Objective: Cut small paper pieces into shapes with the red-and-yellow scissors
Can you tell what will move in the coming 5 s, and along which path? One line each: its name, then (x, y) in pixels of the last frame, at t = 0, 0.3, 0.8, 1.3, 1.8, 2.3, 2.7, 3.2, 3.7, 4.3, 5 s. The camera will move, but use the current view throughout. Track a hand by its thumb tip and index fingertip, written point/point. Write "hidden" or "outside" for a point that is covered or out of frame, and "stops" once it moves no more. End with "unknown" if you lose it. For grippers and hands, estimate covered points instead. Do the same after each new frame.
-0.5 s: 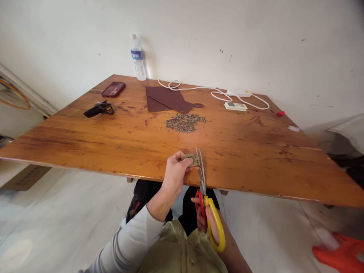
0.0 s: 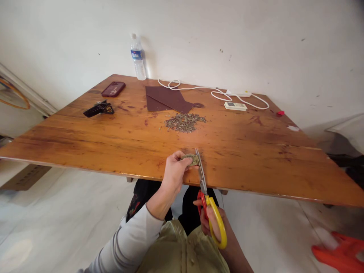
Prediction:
right hand: (205, 204)/(193, 206) (203, 205)/(192, 203) (206, 206)/(194, 208) (206, 205)/(193, 205) (205, 205)/(193, 210) (205, 207)/(193, 207) (208, 205)/(198, 210) (208, 208)/(198, 210) (209, 207)/(200, 211) (206, 208)/(196, 210) (208, 206)/(199, 214)

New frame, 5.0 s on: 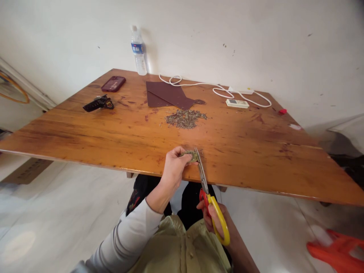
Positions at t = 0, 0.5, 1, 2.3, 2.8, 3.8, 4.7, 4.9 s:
red-and-yellow scissors: (206, 193) (207, 193) (205, 193) (205, 194) (204, 193) (204, 193) (214, 188) (218, 184)
small greenish patterned paper piece: (192, 155) (192, 155) (192, 154) (193, 154) (193, 154) (194, 154) (200, 157) (203, 163)
left hand: (195, 156)/(185, 159) (195, 156)/(184, 159) (196, 154)/(185, 158) (195, 154)/(187, 158) (195, 153)/(187, 159) (197, 153)/(185, 159) (198, 158)/(197, 163) (196, 159)/(199, 163)
right hand: (207, 202)/(197, 209) (207, 203)/(200, 211) (205, 205)/(195, 207) (208, 207)/(195, 209) (204, 201)/(196, 213) (202, 200)/(198, 217) (210, 196)/(202, 212) (214, 191)/(205, 208)

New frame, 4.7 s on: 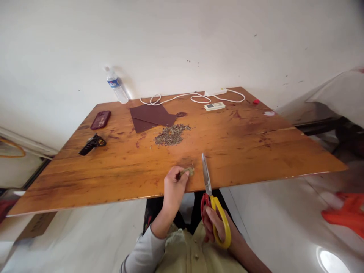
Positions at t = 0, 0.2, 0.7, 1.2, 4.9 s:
red-and-yellow scissors: (209, 194) (211, 190) (210, 186) (204, 184) hidden
small greenish patterned paper piece: (190, 171) (196, 174) (183, 156) (186, 155) (179, 153)
left hand: (189, 172)/(189, 177) (189, 172)/(192, 175) (182, 161)/(186, 162) (183, 158)/(186, 158) (184, 152)/(178, 155)
right hand: (205, 204)/(205, 219) (207, 199)/(206, 215) (209, 195)/(205, 210) (197, 203)/(196, 202) unknown

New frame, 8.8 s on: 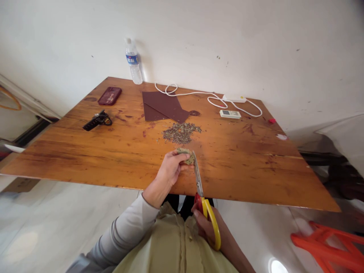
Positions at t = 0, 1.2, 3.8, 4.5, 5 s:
red-and-yellow scissors: (201, 196) (201, 198) hidden (192, 196) (192, 197)
small greenish patterned paper piece: (188, 155) (185, 154) (186, 164) stops
left hand: (193, 156)/(190, 156) (191, 155)/(188, 155) (192, 165)/(186, 165) stops

